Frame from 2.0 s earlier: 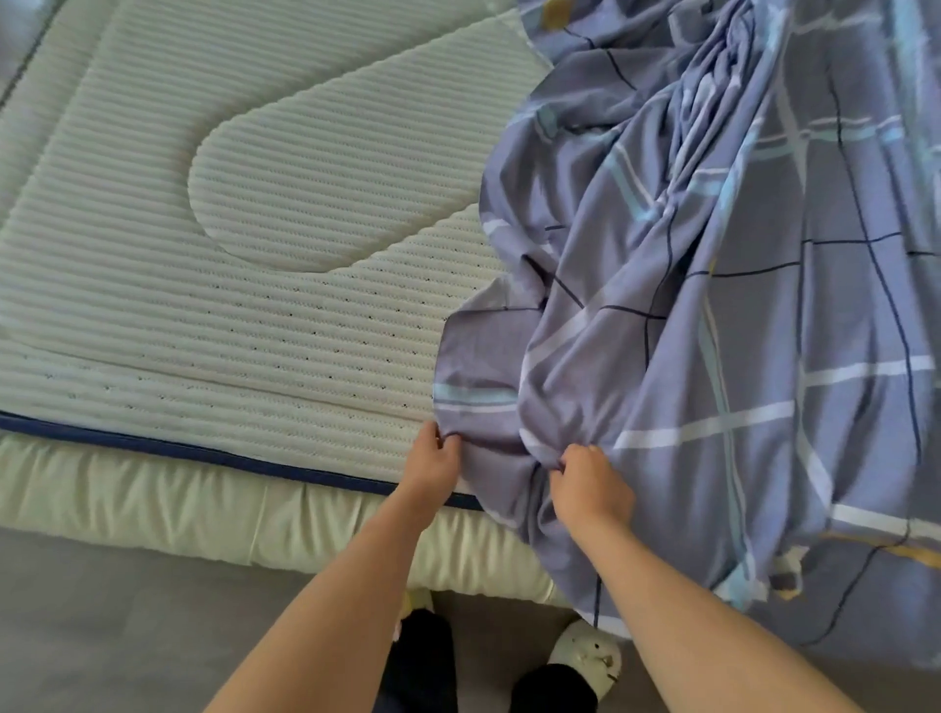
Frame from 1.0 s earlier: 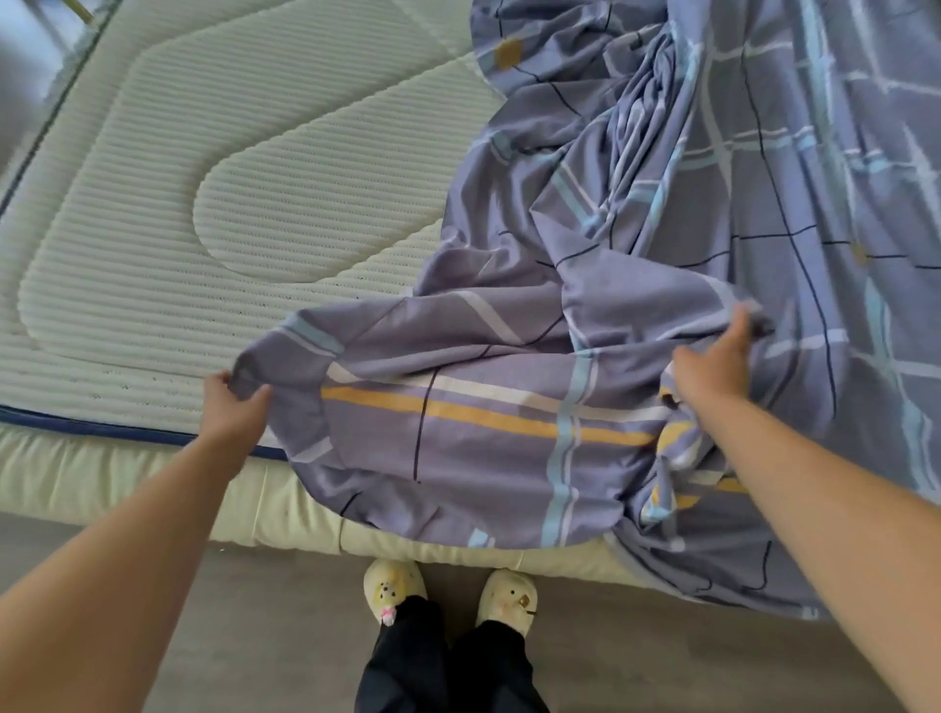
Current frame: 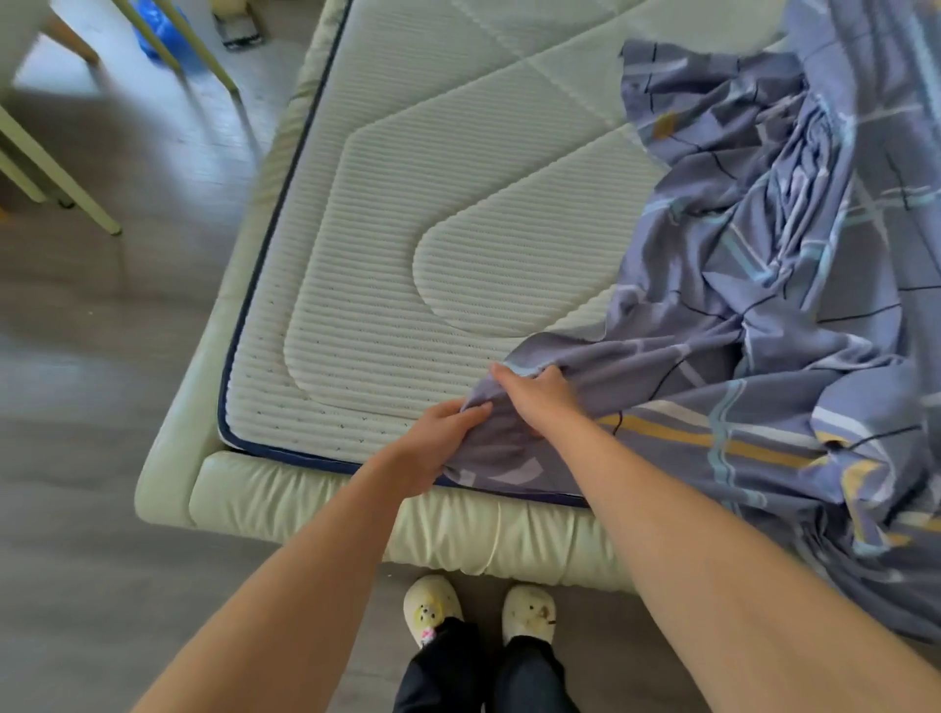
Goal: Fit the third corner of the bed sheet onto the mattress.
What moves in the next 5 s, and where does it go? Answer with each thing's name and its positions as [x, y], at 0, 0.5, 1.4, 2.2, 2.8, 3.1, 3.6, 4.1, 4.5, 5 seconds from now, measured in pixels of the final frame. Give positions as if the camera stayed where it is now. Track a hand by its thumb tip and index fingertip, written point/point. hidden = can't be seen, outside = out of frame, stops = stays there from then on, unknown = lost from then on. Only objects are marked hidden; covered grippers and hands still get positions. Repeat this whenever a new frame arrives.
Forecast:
purple plaid bed sheet: [787, 265] [840, 181] [830, 186] outside outside outside outside outside outside outside
left hand: [489, 409]/[500, 417] [467, 341]/[481, 370] [360, 265]/[359, 272] outside/[79, 192] [1, 135]/[78, 162] outside outside outside outside outside
right hand: [491, 365]/[530, 376] [425, 377]/[447, 400] [481, 365]/[479, 376] [80, 354]/[110, 357] outside outside outside outside outside outside

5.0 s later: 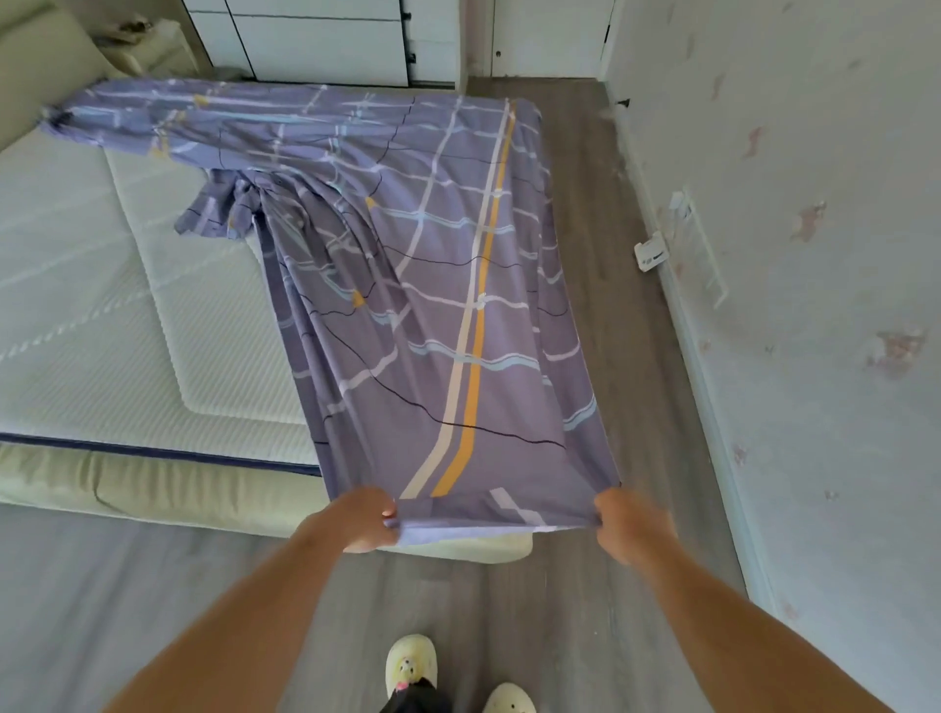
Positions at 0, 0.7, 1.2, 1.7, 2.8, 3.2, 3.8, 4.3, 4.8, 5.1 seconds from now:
purple plaid bed sheet: [390, 243] [433, 363] [429, 416] [417, 392] [317, 256] [317, 256] [249, 286] [175, 271] [120, 264] [109, 249]
left hand: [396, 522]/[382, 528] [396, 580]/[393, 583] [409, 603]/[410, 594] [415, 560]/[420, 555] [237, 384]/[252, 386] [271, 371]/[290, 350] [230, 384]/[238, 386] [158, 382]/[164, 386] [116, 374]/[111, 384] [114, 368]/[124, 370]
right hand: [610, 521]/[602, 512] [581, 559]/[571, 561] [554, 594]/[542, 584] [509, 562]/[510, 564] [273, 382]/[275, 379] [287, 386]/[303, 370] [236, 401]/[230, 399] [180, 427]/[170, 422] [125, 381]/[127, 380] [111, 375]/[110, 375]

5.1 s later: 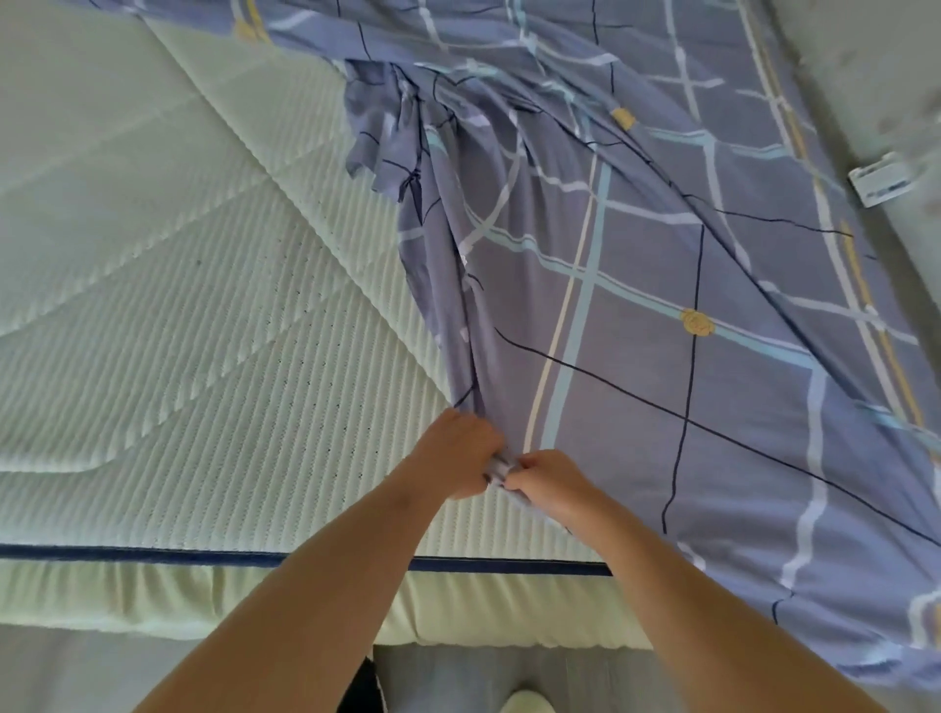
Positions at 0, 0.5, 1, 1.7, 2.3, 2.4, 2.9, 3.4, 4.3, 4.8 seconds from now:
purple plaid bed sheet: [662, 272] [598, 165] [498, 93] [433, 70] [460, 99] [440, 96] [348, 88] [342, 85] outside outside
left hand: [478, 463]/[488, 463] [434, 281]/[444, 277] [429, 331]/[412, 349] [332, 295]/[343, 313] [368, 315]/[368, 304] [393, 351]/[386, 337] [290, 316]/[316, 327] [235, 307]/[236, 316] [90, 248]/[153, 286] [84, 255]/[140, 294]
right hand: [502, 486]/[516, 493] [536, 471]/[540, 480] [410, 265]/[434, 257] [362, 322]/[354, 318] [413, 305]/[432, 294] [372, 262]/[401, 264] [313, 361]/[314, 367] [325, 371]/[344, 379] [115, 144]/[149, 198] outside

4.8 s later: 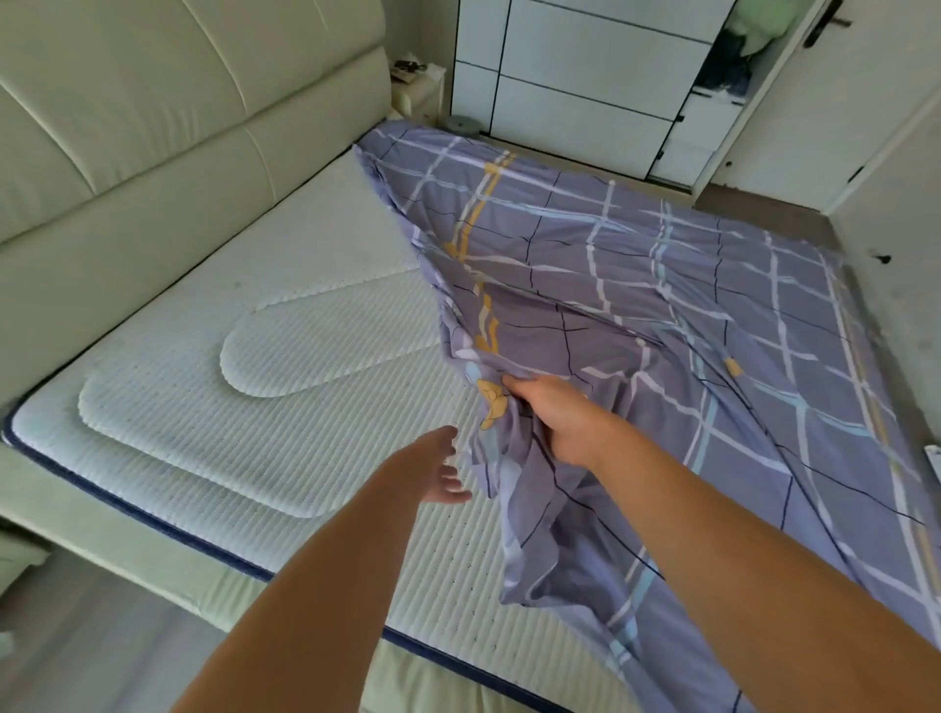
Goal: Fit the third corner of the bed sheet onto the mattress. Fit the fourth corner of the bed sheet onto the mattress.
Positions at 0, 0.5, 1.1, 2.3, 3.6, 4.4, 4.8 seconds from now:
purple plaid bed sheet: [644, 368] [647, 365] [662, 363] [452, 310] [130, 204] [59, 174] [27, 180]
left hand: [465, 436]/[466, 454] [434, 388]/[434, 393] [462, 410]/[479, 421] [16, 228]/[23, 229] outside outside outside
right hand: [502, 382]/[482, 387] [528, 424]/[533, 418] [487, 372]/[486, 382] [194, 256]/[196, 219] outside outside outside

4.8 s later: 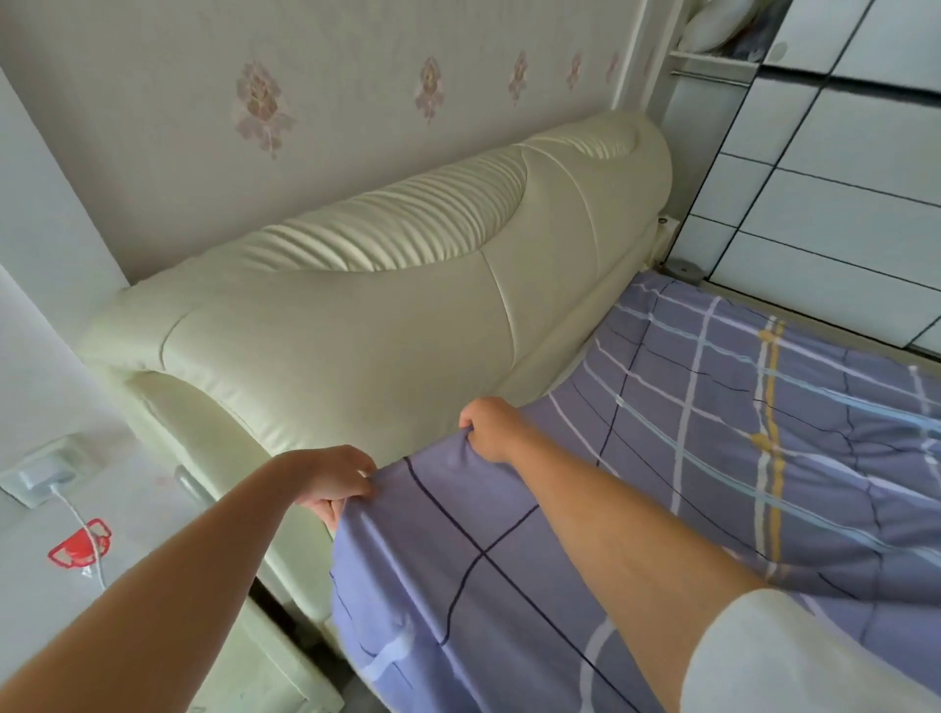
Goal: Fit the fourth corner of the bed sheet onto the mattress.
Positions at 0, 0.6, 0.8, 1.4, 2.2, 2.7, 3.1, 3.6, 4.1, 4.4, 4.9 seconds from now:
purple plaid bed sheet: [720, 492] [680, 495] [670, 486] [620, 512] [547, 533] [518, 551] [504, 569] [508, 570] [512, 564] [586, 568] [586, 568]
left hand: [364, 495]/[373, 492] [296, 501]/[296, 500] [277, 512]/[274, 521] [278, 529]/[268, 544] [269, 595]/[273, 602] [262, 633]/[278, 631] [276, 638]/[280, 642] [335, 628]/[337, 633] [328, 628]/[325, 626] [399, 616]/[392, 607] outside/[567, 694]
right hand: [481, 436]/[470, 442] [405, 433]/[395, 437] [384, 436]/[374, 440] [388, 463]/[385, 453] [377, 571]/[375, 515] [395, 594]/[390, 561] [393, 599]/[386, 571] [384, 611]/[368, 594] [438, 606]/[436, 581] [492, 614]/[496, 605] outside/[628, 708]

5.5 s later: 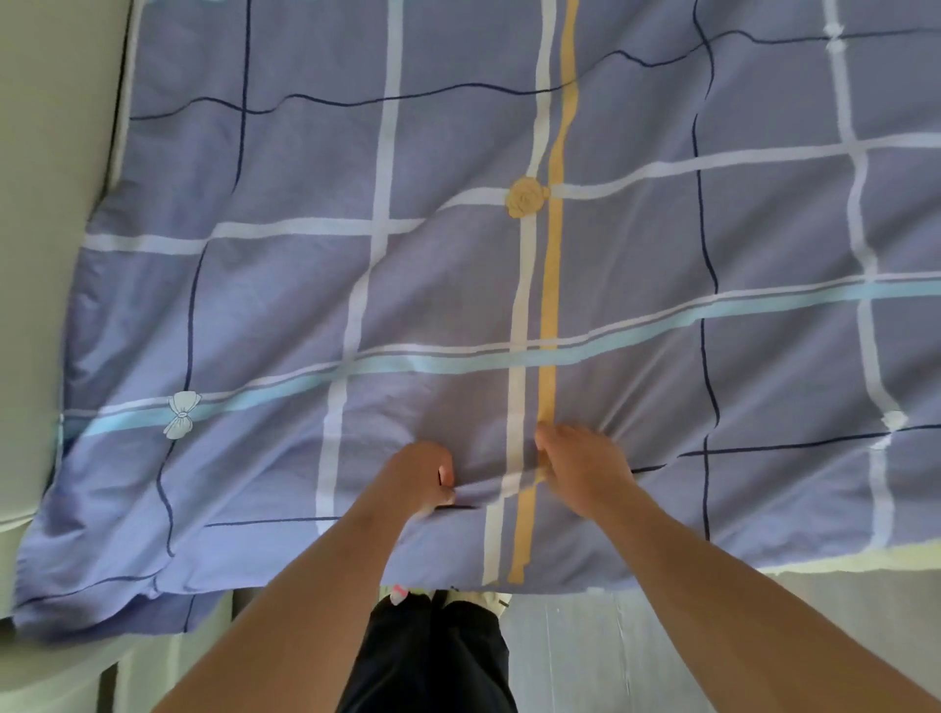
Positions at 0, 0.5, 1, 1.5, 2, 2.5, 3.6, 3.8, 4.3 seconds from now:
purple plaid bed sheet: [529, 294] [477, 259] [337, 213] [363, 197] [406, 154] [432, 86] [542, 176] [542, 176] [640, 224]
left hand: [451, 487]/[442, 487] [286, 372]/[287, 364] [139, 382]/[92, 356] [149, 348]/[90, 316] [198, 299]/[147, 236] [206, 186]/[141, 150] [417, 282]/[411, 218] [550, 298]/[541, 250] [697, 379]/[682, 359]
right hand: [553, 457]/[540, 443] [429, 403]/[427, 402] [147, 372]/[126, 331] [204, 308]/[194, 259] [209, 304]/[209, 263] [287, 251]/[307, 166] [505, 338]/[499, 292] [624, 286]/[619, 239] [806, 365]/[784, 332]

